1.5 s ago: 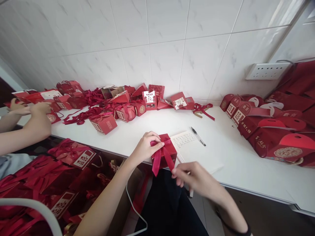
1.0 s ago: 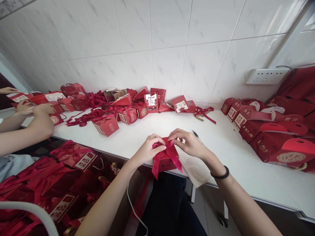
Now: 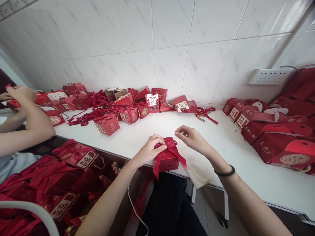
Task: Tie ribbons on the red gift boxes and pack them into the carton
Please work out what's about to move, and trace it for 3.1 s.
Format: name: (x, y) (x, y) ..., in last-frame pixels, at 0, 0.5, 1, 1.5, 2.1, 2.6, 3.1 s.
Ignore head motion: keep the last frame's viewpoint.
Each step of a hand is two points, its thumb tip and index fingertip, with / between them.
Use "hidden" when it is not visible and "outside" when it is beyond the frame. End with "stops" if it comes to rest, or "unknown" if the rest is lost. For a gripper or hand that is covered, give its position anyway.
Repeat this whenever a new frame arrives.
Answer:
left hand: (167, 146)/(165, 148) (168, 146)/(164, 150) (170, 148)/(167, 150) (170, 147)/(167, 150) (156, 138)/(153, 144) (162, 148)/(156, 154) (160, 144)/(160, 152)
right hand: (174, 134)/(177, 139) (180, 159)/(186, 167) (168, 174)/(173, 183) (154, 171)/(158, 181) (177, 144)/(174, 139) (175, 143)/(178, 147) (179, 144)/(176, 146)

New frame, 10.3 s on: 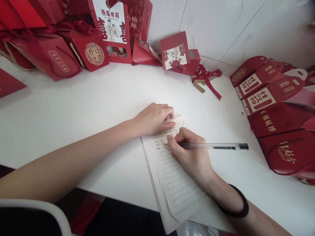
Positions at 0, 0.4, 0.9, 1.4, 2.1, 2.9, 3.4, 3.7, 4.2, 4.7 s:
red gift box with ribbon and gold label: (7, 83) (7, 83) (7, 83) (7, 83) (7, 83) (7, 83) (2, 83) (39, 99) (108, 153) (100, 170)
black and clear pen: (207, 146) (207, 144) (210, 144) (214, 144) (253, 132) (201, 139) stops
left hand: (172, 123)/(169, 122) (172, 122)/(170, 122) (172, 122)/(171, 122) (173, 122)/(171, 121) (172, 123)/(170, 122) (110, 89)/(115, 74) outside outside unknown
right hand: (169, 137)/(182, 149) (170, 139)/(183, 150) (173, 139)/(183, 151) (174, 137)/(185, 150) (218, 105)/(218, 114) (202, 118)/(203, 112) (198, 118)/(197, 116) (200, 118)/(198, 116) (146, 191)/(144, 185) unknown

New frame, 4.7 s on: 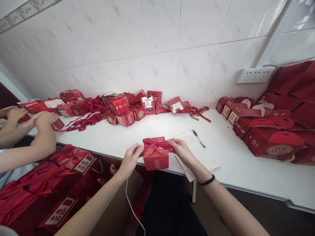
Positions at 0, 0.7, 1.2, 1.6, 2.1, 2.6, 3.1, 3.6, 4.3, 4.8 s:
left hand: (145, 145)/(142, 153) (135, 145)/(135, 148) (152, 142)/(151, 146) (150, 142)/(150, 144) (151, 145)/(151, 144) (146, 144)/(147, 142) (148, 140)/(142, 150) (148, 145)/(143, 151) (147, 145)/(147, 146) unknown
right hand: (165, 139)/(169, 147) (172, 138)/(176, 147) (165, 142)/(168, 145) (164, 143)/(168, 143) (166, 141)/(167, 140) (165, 145)/(166, 143) (166, 138)/(174, 151) (165, 141)/(168, 144) (154, 144)/(153, 145) (154, 145)/(155, 144)

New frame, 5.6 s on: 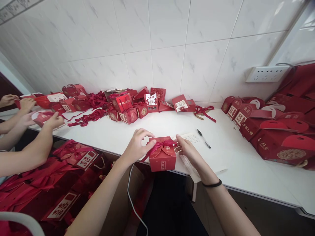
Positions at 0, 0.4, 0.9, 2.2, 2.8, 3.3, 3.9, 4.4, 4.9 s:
left hand: (155, 141)/(154, 140) (163, 146)/(163, 147) (158, 146)/(159, 142) (154, 140)/(148, 149) (154, 143)/(153, 144) (154, 142)/(150, 146) (160, 145)/(161, 145) (160, 144)/(160, 143) (155, 139)/(149, 147)
right hand: (176, 135)/(173, 144) (171, 133)/(174, 138) (177, 136)/(176, 134) (170, 136)/(178, 148) (170, 138)/(173, 142) (163, 150)/(164, 147) (155, 158)/(150, 162) (153, 165)/(152, 161) (166, 136)/(176, 145)

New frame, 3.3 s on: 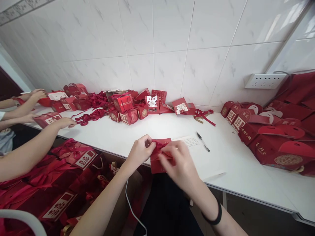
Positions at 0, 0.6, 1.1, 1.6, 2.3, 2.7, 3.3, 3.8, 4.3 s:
red gift box with ribbon and gold label: (161, 156) (164, 150) (163, 150) (163, 156) (166, 157) (168, 155) (170, 156) stops
left hand: (154, 143)/(151, 147) (160, 147)/(161, 147) (160, 145)/(160, 144) (155, 140)/(149, 148) (155, 142)/(149, 152) (154, 142)/(152, 140) (170, 147)/(171, 145) (169, 148)/(169, 150) (157, 137)/(154, 146)
right hand: (163, 152)/(164, 148) (155, 159)/(150, 163) (153, 166)/(152, 162) (166, 138)/(175, 146) (174, 140)/(178, 150) (186, 140)/(191, 151) (189, 137)/(192, 145) (183, 158)/(188, 164) (177, 137)/(187, 152)

